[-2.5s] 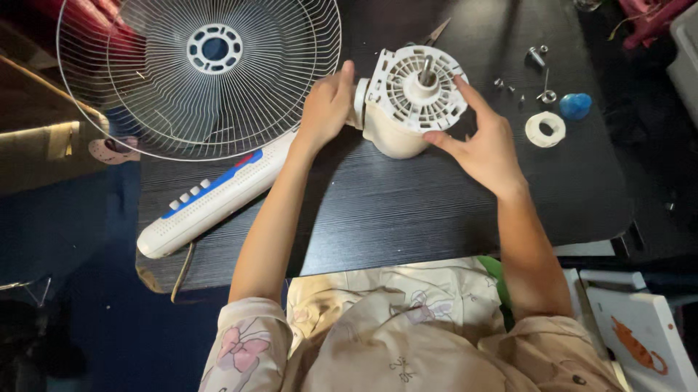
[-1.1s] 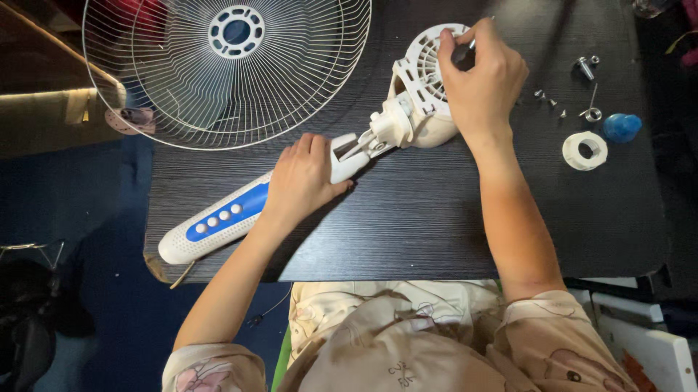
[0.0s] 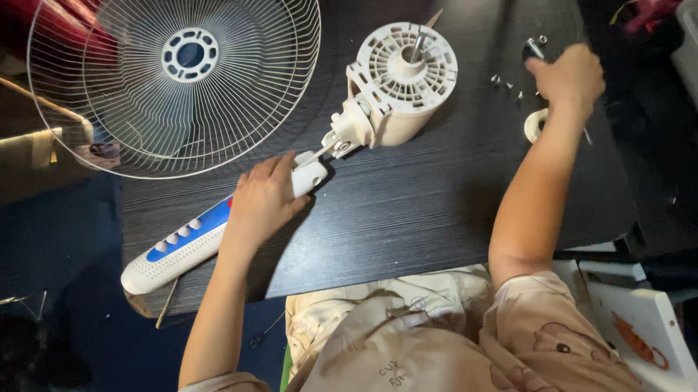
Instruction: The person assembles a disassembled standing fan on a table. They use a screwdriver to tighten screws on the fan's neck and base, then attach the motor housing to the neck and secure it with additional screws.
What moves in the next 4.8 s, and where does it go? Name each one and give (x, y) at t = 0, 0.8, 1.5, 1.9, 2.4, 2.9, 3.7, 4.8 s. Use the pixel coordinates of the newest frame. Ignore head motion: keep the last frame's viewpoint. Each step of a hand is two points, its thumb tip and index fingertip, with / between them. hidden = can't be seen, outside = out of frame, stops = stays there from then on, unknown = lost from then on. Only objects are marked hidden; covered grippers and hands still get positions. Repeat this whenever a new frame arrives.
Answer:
black-handled screwdriver: (585, 131) (520, 72) (374, 189) (373, 175) (363, 173) (376, 194) (373, 196) (373, 212)
metal torsion spring: hidden (459, 86) (346, 174) (351, 167) (343, 146) hidden hidden hidden
left hand: (306, 203)/(291, 153) (341, 183)/(328, 156) (348, 176)/(345, 157) (350, 172)/(342, 155) (346, 156)/(343, 149) (345, 144)/(326, 120) (357, 143)/(343, 135) (360, 146)/(345, 141)
right hand: (528, 62)/(560, 64) (468, 90)/(476, 79) (356, 186)/(356, 176) (355, 174)/(356, 169) (348, 173)/(347, 166) (346, 167)/(339, 163) (353, 160)/(352, 167) (350, 186)/(346, 181)

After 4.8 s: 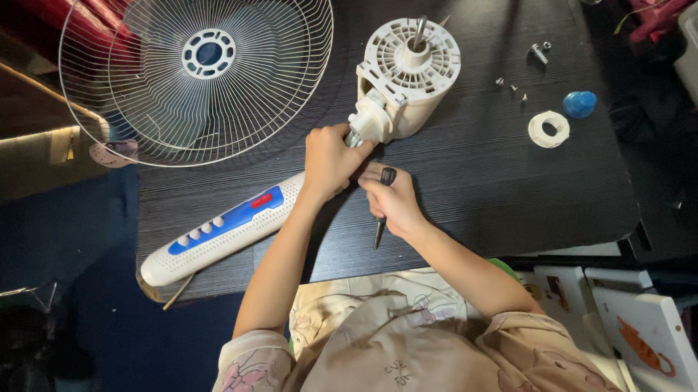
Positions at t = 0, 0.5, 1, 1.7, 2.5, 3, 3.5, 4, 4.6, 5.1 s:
white fan motor housing: (408, 76) (408, 76) (408, 76) (397, 86) (397, 89) (390, 112) (385, 134) (394, 140) (410, 154) (413, 153)
white fan column with blue button panel: (244, 222) (242, 220) (243, 225) (265, 235) (286, 222) (332, 209) (332, 288) (342, 297) (346, 306) (346, 305)
black-handled screwdriver: (383, 207) (386, 211) (490, 55) (427, 45) (423, 51) (396, 62) (331, 94) (343, 112) (357, 134) (345, 133)
left hand: (372, 141)/(357, 137) (374, 142)/(359, 141) (322, 218)/(297, 169) (345, 197)/(305, 162) (368, 182)/(344, 123) (365, 201)/(336, 136) (374, 229)/(328, 178) (376, 241)/(331, 191) (386, 254)/(346, 198) (382, 249)/(343, 198)
right hand: (361, 181)/(357, 176) (363, 186)/(356, 172) (444, 57)/(476, 19) (406, 55)/(413, 35) (402, 56)/(415, 45) (389, 58)/(399, 64) (330, 94)/(349, 99) (323, 128)/(334, 131) (352, 125)/(372, 132) (341, 137)/(352, 136)

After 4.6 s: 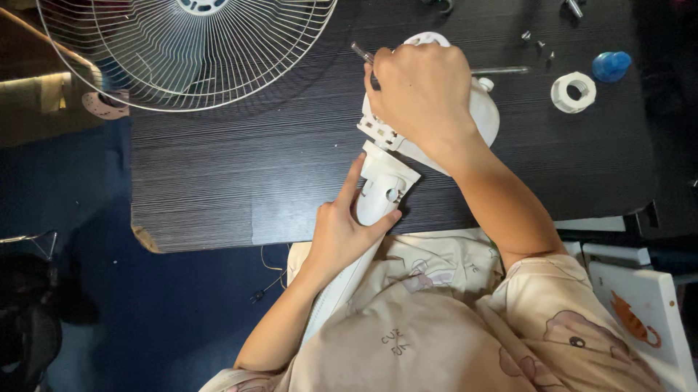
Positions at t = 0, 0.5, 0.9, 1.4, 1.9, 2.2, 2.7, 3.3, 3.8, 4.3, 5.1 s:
black-handled screwdriver: (374, 78) (360, 77) (350, 76) (335, 74) outside outside (568, 10) (586, 122) (452, 215) (428, 216) (433, 213)
large metal bolt: (574, 8) (574, 8) (574, 8) (574, 8) hidden hidden hidden (512, 85) (396, 199) stops
right hand: (369, 66)/(391, 77) (355, 81)/(367, 80) (349, 83)/(362, 82) (324, 66)/(347, 71) outside outside (566, 4)/outside (530, 112)/(531, 107) (413, 210)/(410, 201) (396, 204)/(396, 197) (400, 203)/(400, 195)

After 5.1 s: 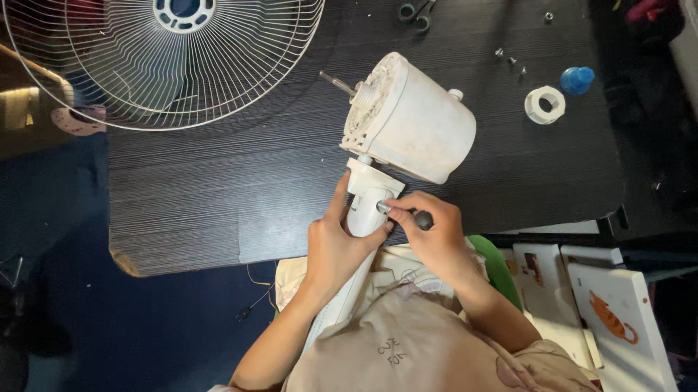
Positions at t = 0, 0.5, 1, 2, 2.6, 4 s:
white fan column with blue button panel: (345, 285) (344, 285) (349, 287) (346, 301) (345, 301) (367, 253)
black-handled screwdriver: (422, 220) (418, 215) (419, 227) (413, 230) (413, 229) (526, 154)
large metal bolt: (384, 207) (385, 206) (386, 210) (384, 222) (383, 220) (390, 224)
left hand: (387, 224)/(343, 170) (388, 225)/(344, 171) (390, 228)/(347, 171) (384, 239)/(343, 183) (386, 238)/(343, 181) (388, 242)/(350, 185)
right hand: (390, 211)/(389, 203) (385, 208)/(396, 198) (389, 209)/(402, 195) (390, 225)/(381, 181) (386, 221)/(384, 183) (493, 150)/(491, 154)

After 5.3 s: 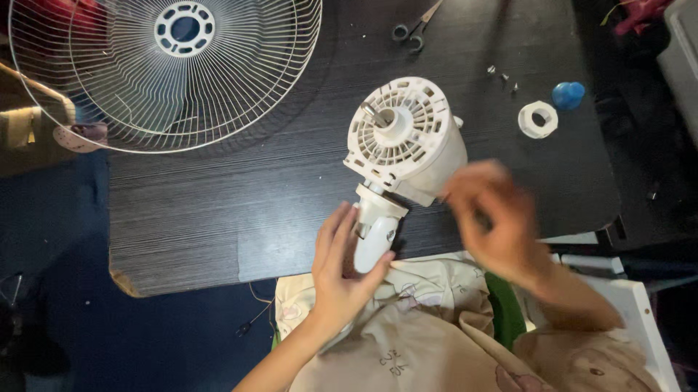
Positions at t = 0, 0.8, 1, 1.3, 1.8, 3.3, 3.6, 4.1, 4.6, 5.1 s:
white fan column with blue button panel: (369, 261) (355, 297) (353, 299) (341, 301) (339, 298) (346, 312) (347, 310) (341, 311) (342, 316) (346, 312)
black-handled screwdriver: (482, 220) (417, 252) (412, 258) (410, 262) (410, 263) (437, 274) (430, 270) (449, 271) (449, 261) (439, 269)
small metal nut: (442, 198) (354, 228) (358, 229) hidden hidden hidden hidden hidden hidden hidden
left hand: (391, 255)/(355, 209) (347, 238)/(353, 224) (348, 237)/(355, 225) (340, 226)/(341, 216) (353, 216)/(360, 210) (390, 257)/(375, 213) (391, 255)/(363, 203) (389, 255)/(379, 222) stops
right hand: (454, 193)/(455, 193) (393, 232)/(383, 221) (392, 241)/(380, 229) (391, 243)/(380, 231) (387, 242)/(379, 230) (518, 323)/(482, 319) (503, 320)/(470, 312) (488, 301)/(479, 269) (486, 295)/(471, 265) (463, 298)/(458, 268)

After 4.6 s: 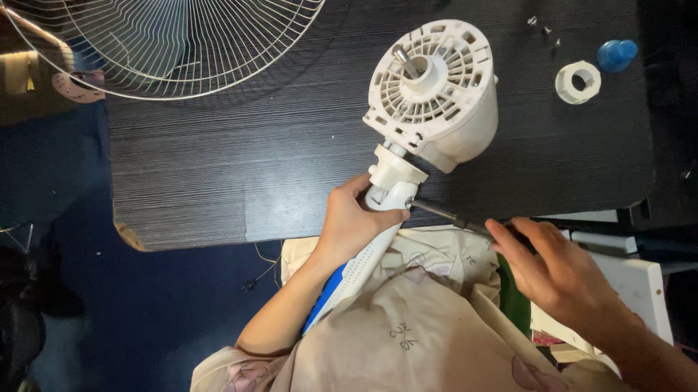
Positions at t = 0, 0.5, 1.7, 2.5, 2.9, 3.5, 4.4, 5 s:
white fan motor housing: (434, 94) (437, 94) (443, 98) (442, 98) (455, 104) (462, 104) (445, 99) (442, 99)
white fan column with blue button panel: (351, 274) (355, 270) (350, 255) (349, 266) (352, 264) stops
black-handled screwdriver: (467, 224) (455, 232) (456, 234) (454, 237) (461, 237) (458, 237) (453, 233) (451, 229)
left hand: (405, 215)/(394, 187) (409, 213)/(394, 182) (385, 196)/(392, 174) (406, 217)/(393, 169) (411, 219)/(390, 165) (413, 216)/(390, 164) (408, 209)/(387, 167) (406, 210)/(394, 177)
right hand: (503, 261)/(492, 229) (479, 263)/(477, 232) (470, 257)/(477, 227) (467, 262)/(475, 245) (472, 251)/(470, 251) (468, 244)/(456, 249) (459, 253)/(453, 220) (471, 263)/(468, 232)

